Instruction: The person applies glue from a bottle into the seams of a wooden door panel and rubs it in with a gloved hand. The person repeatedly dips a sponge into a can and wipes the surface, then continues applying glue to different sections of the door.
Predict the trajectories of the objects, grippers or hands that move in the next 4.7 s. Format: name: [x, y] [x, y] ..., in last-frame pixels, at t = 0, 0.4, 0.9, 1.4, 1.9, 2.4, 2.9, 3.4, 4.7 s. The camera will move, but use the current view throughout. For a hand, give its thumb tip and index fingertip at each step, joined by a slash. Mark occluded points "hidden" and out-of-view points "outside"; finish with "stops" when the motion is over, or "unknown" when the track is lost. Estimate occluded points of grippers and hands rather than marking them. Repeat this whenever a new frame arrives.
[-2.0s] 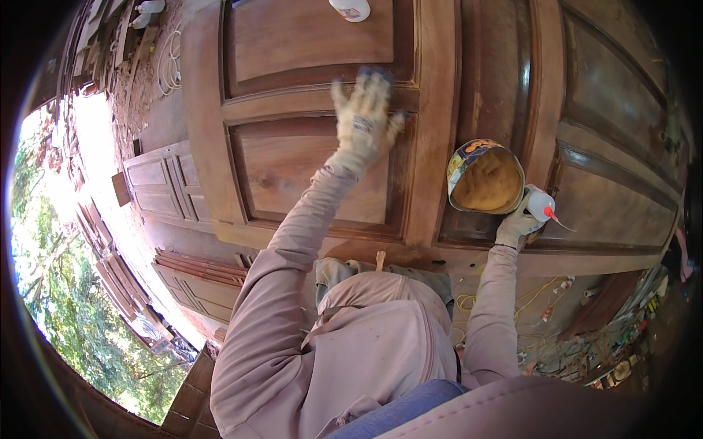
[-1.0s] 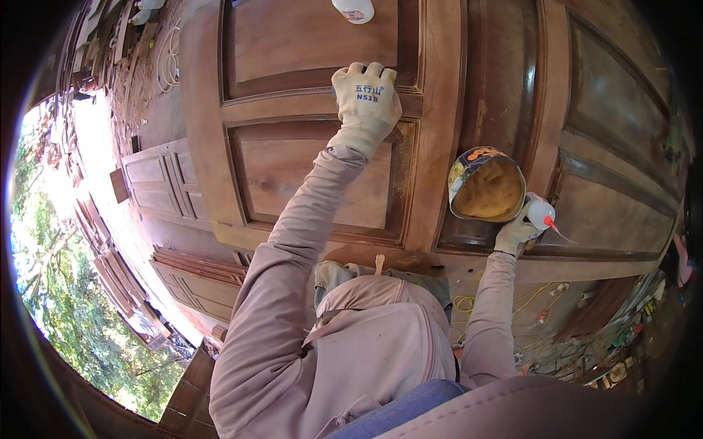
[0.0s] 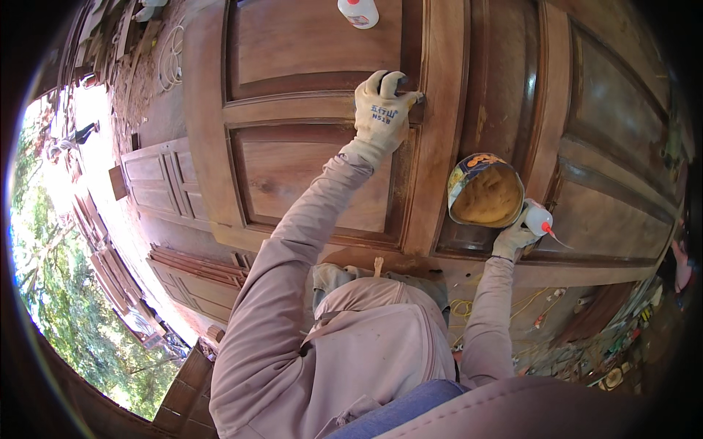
white glue bottle with red nozzle and long thin tip: [538, 221] [538, 220] [538, 221] [541, 221] [544, 216] [547, 212] [546, 227] [548, 232] [543, 219]
left hand: [409, 103]/[415, 96] [411, 106]/[416, 98] [401, 100]/[416, 95] [403, 96]/[417, 88] [422, 98]/[427, 91] [383, 84]/[392, 78] [384, 86]/[394, 78] [403, 102]/[415, 94] [425, 167]/[415, 134]
right hand: [526, 205]/[538, 206] [524, 204]/[539, 207] [527, 207]/[540, 208] [528, 205]/[542, 205] [534, 200]/[543, 197] [547, 210]/[543, 195] [532, 214]/[541, 213] [533, 219]/[543, 218] [532, 204]/[542, 204]

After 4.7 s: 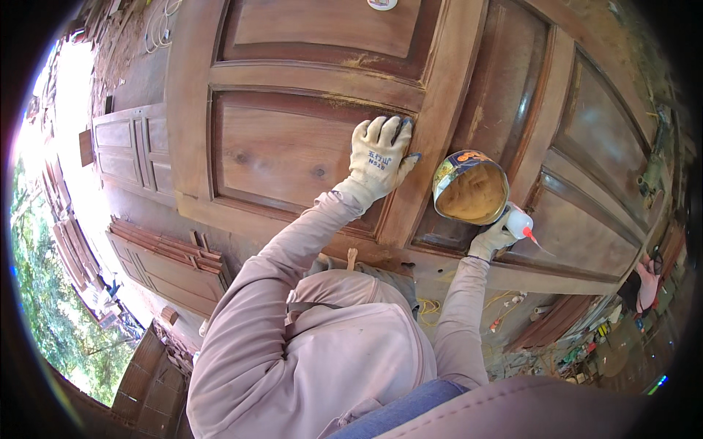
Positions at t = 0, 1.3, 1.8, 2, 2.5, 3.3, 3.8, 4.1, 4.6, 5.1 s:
white glue bottle with red nozzle and long thin tip: [518, 224] [422, 210] [434, 196] [431, 198] [427, 192] stops
left hand: [411, 157]/[407, 123] [406, 150]/[415, 119] [395, 150]/[403, 127] [404, 139]/[410, 119] [327, 96]/[311, 77] stops
right hand: [509, 208]/[518, 210] [401, 215]/[430, 191] [414, 198]/[435, 175] [411, 201]/[431, 183] [410, 193]/[435, 185] stops

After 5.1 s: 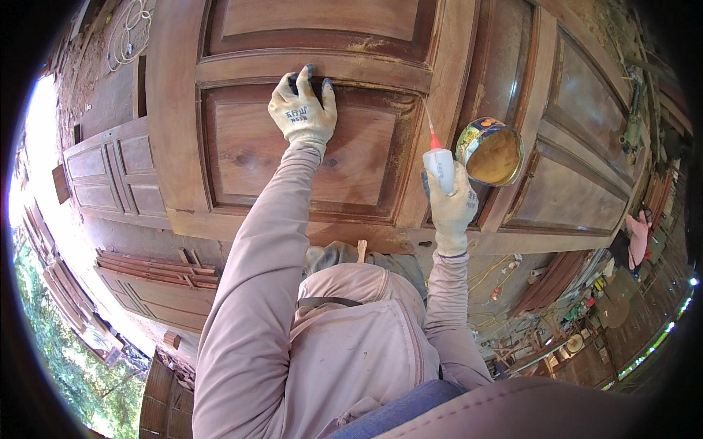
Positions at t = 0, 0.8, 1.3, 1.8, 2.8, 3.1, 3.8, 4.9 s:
white glue bottle with red nozzle and long thin tip: [439, 170] [447, 159] [446, 163] [449, 158] [450, 151] [450, 148] [449, 157] [450, 151]
right hand: [428, 171]/[446, 162] [436, 161]/[456, 148] [436, 164]/[453, 154] [438, 160]/[455, 150] [435, 152]/[463, 139] [435, 147]/[459, 137] [437, 156]/[457, 146] [435, 150]/[458, 139]

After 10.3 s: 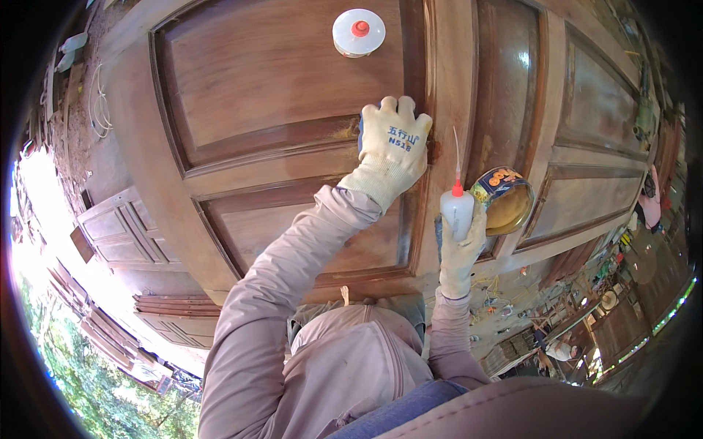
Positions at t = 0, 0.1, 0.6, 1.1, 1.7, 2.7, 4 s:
white glue bottle with red nozzle and long thin tip: [457, 213] [461, 212] [463, 218] [465, 215] [468, 215] [470, 214] [476, 226]
left hand: [412, 145]/[417, 129] [402, 140]/[407, 126] [293, 147]/[301, 138] [295, 147]/[301, 138] [295, 148]/[301, 138] [296, 147]/[301, 137] [297, 138]/[300, 131]
right hand: [440, 217]/[469, 195] [443, 217]/[470, 195] [447, 225]/[473, 200] [451, 222]/[476, 196] [455, 222]/[480, 194] [456, 222]/[482, 194] [460, 229]/[485, 206]

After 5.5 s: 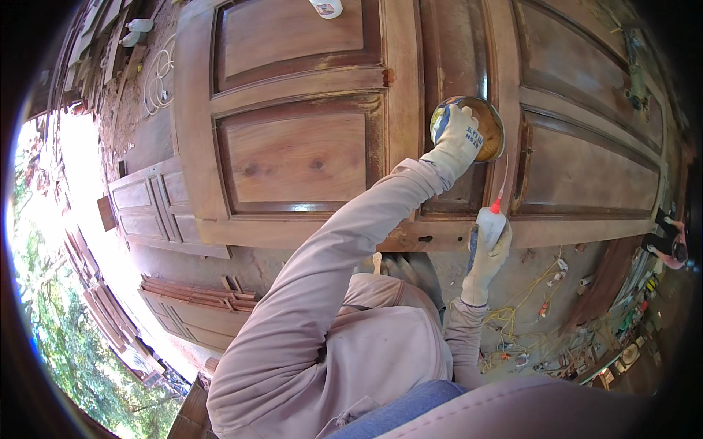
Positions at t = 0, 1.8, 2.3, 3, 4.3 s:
white glue bottle with red nozzle and long thin tip: [490, 225] [482, 201] [477, 195] [493, 200] [465, 180]
left hand: [458, 146]/[462, 141] [396, 114]/[378, 85] [387, 99]/[374, 70] [450, 140]/[454, 137] [421, 142]/[418, 104]
right hand: [477, 226]/[498, 214] [468, 204]/[491, 187] [464, 199]/[485, 181] [476, 203]/[501, 188] [449, 188]/[473, 164]

